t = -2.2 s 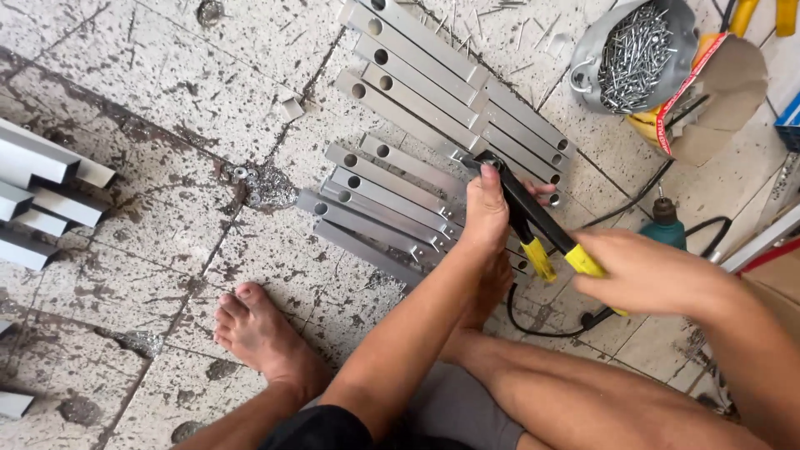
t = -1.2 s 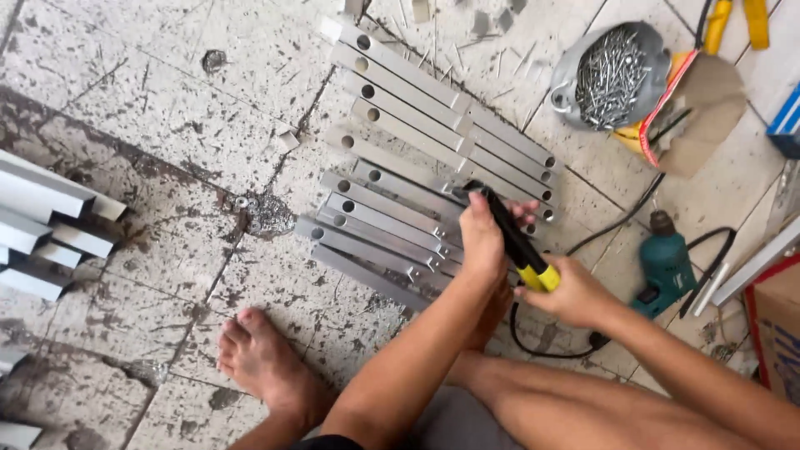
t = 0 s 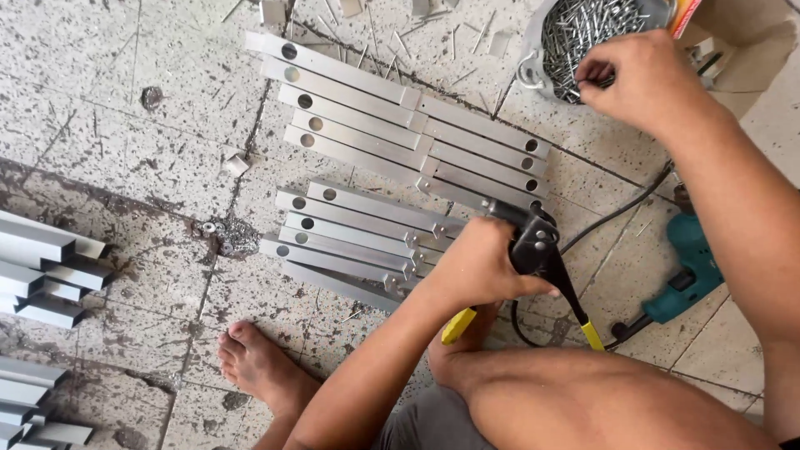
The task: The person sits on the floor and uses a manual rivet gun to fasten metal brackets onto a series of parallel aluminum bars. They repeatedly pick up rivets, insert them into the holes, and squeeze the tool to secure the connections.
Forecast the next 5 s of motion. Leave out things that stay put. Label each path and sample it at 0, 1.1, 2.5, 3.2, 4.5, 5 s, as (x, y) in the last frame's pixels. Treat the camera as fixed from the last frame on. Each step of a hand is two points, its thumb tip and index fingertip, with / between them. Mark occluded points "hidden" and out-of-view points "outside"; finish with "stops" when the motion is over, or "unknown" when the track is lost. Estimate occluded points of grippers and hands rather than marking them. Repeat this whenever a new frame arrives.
black rivet gun with yellow grips: (531, 256) (536, 274) (524, 217) (507, 217) (488, 203) (501, 212)
aluminum bar with end holes: (422, 161) (422, 161) (440, 168) (438, 170) (415, 161) (408, 164)
silver blind rivet: (582, 82) (492, 220) (469, 165) (447, 174) hidden hidden
left hand: (554, 295)/(504, 262) (526, 314)/(500, 271) (429, 181)/(429, 168) (440, 172)/(429, 181) (478, 230)/(450, 206) (454, 180)/(516, 198)
right hand: (584, 91)/(581, 77) (486, 213)/(481, 211) (546, 253)/(517, 275) (527, 247)/(515, 279) (492, 238)/(520, 257) (565, 286)/(585, 288)

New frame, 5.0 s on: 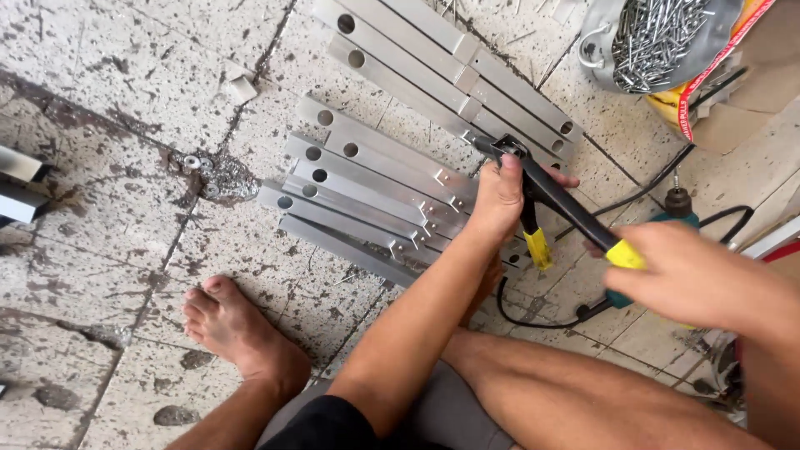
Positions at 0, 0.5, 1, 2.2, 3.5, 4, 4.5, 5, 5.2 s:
black rivet gun with yellow grips: (544, 194) (536, 197) (534, 201) (528, 183) (596, 104) (587, 214) (550, 239) (546, 253) (561, 243)
aluminum bar with end holes: (456, 125) (455, 127) (452, 130) (469, 137) (474, 132) stops
silver blind rivet: hidden hidden hidden hidden hidden hidden hidden (571, 210) (520, 175)
left hand: (510, 152)/(560, 181) (492, 157)/(552, 185) (487, 156)/(548, 184) (469, 126)/(454, 140) (681, 82)/(627, 73) (590, 257)/(591, 212) (547, 288)/(523, 239) (523, 295)/(512, 246) (575, 284)/(542, 237)
right hand: (596, 275)/(613, 279) (583, 275)/(568, 250) (581, 274)/(572, 257) (537, 243)/(547, 214) (578, 210)/(579, 218) (645, 19)/outside (675, 53)/(670, 46) (570, 199)/(564, 192) (590, 230)/(571, 168)

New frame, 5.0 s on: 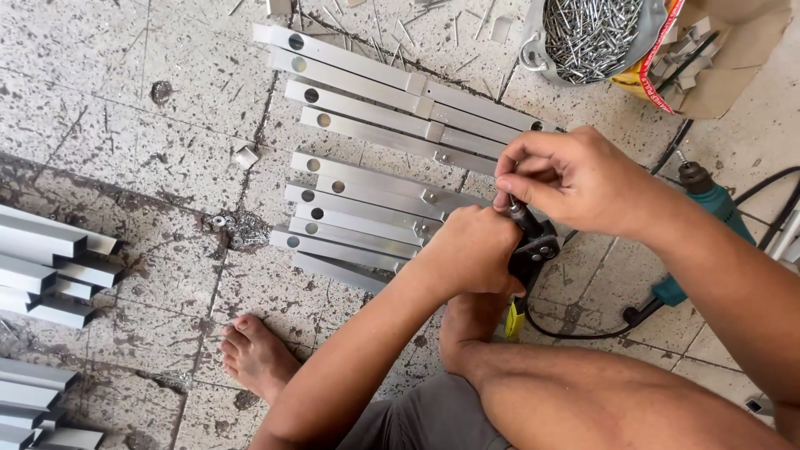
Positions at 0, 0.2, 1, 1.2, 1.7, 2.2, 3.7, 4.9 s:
black rivet gun with yellow grips: (531, 250) (519, 233) (549, 181) (547, 179) (517, 177) (499, 176) (509, 171) (512, 178)
aluminum bar with end holes: (428, 129) (428, 129) (444, 135) (447, 134) (442, 130) (434, 125) (420, 127) (429, 141)
silver blind rivet: (510, 200) (466, 179) (489, 127) (488, 124) (454, 130) hidden hidden hidden
left hand: (516, 294)/(498, 248) (539, 269)/(503, 231) (434, 140)/(437, 125) (434, 144)/(435, 136) (438, 130)/(430, 138) (439, 121)/(443, 119) (453, 139)/(515, 150) (467, 138)/(524, 159)
right hand: (506, 191)/(499, 185) (530, 215)/(504, 163) (555, 228)/(528, 235) (555, 225)/(527, 222) (540, 213)/(519, 233) (522, 206)/(519, 226) (562, 232)/(573, 236) (521, 226)/(538, 227)

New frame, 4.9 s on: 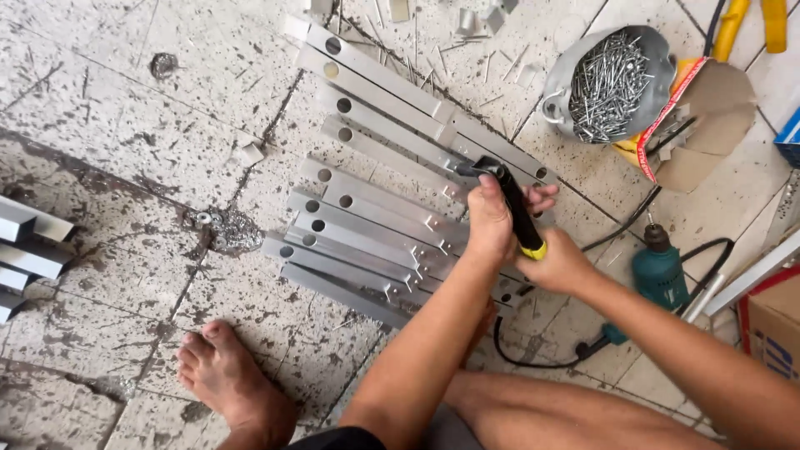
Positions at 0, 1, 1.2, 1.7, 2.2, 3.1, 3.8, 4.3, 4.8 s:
black rivet gun with yellow grips: (512, 206) (507, 212) (508, 202) (512, 204) (518, 191) (518, 191) (540, 178) (515, 132) (494, 269)
aluminum bar with end holes: (440, 156) (439, 153) (440, 149) (438, 155) (447, 149) (446, 162) (459, 164) (459, 164) (449, 176)
left hand: (482, 162)/(528, 192) (457, 176)/(521, 193) (458, 173)/(524, 190) (471, 170)/(526, 181) (447, 154)/(448, 158) (448, 163)/(453, 164) (542, 251)/(508, 223) (572, 178)/(533, 143) (528, 318)/(486, 272)
right hand: (511, 251)/(526, 254) (516, 277)/(536, 266) (518, 257)/(537, 250) (518, 261)/(540, 255) (537, 243)/(557, 230) (542, 238)/(555, 202) (549, 234)/(573, 248) (591, 211)/(583, 248) (505, 216)/(504, 199)

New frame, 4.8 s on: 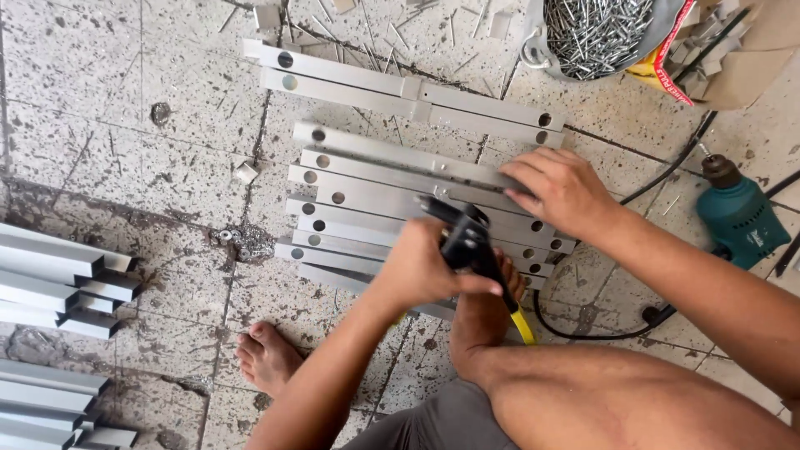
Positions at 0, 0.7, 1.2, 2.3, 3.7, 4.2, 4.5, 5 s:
black rivet gun with yellow grips: (475, 250) (510, 257) (522, 251) (472, 227) (488, 180) (537, 163) (570, 176) (499, 161)
silver blind rivet: hidden hidden hidden (376, 189) (396, 124) (457, 86) (511, 103) (429, 109)
left hand: (514, 296)/(472, 254) (527, 302)/(475, 267) (535, 286)/(493, 248) (529, 255)/(490, 222) (520, 237)/(400, 101) (475, 135)/(407, 51) (424, 123)/(429, 98) (421, 105)/(413, 111)
right hand: (508, 190)/(502, 173) (579, 36)/(584, 22) unknown

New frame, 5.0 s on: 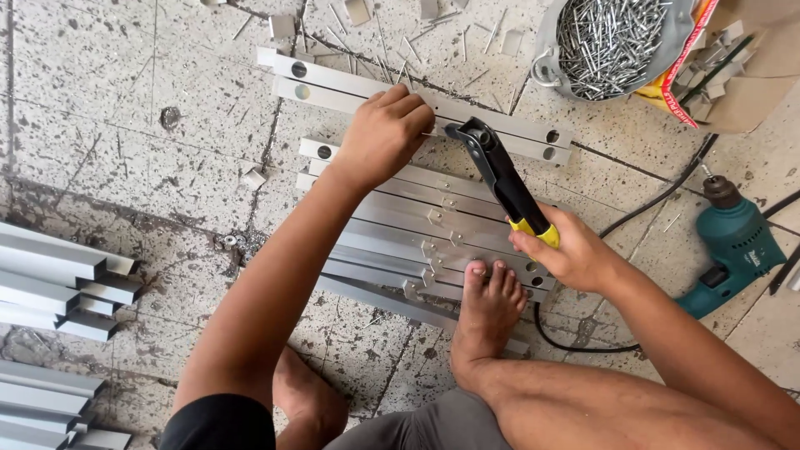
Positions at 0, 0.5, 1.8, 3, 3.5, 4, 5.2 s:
black rivet gun with yellow grips: (506, 181) (500, 178) (501, 156) (514, 146) (519, 151) (507, 155) (498, 142)
aluminum bar with end holes: (434, 125) (427, 123) (421, 127) (417, 127) (415, 128) (420, 130) (405, 123)
left hand: (430, 123)/(422, 128) (428, 121)/(425, 125) (428, 135)/(434, 104) (431, 138)/(432, 109) (422, 134)/(431, 109) (432, 134)/(435, 117) (451, 112)/(509, 122)
right hand: (514, 236)/(515, 245) (516, 226)/(511, 227) (533, 178)/(550, 188) (549, 159)/(536, 183) (549, 163)/(527, 199) (530, 174)/(549, 172) (520, 177)/(564, 196)

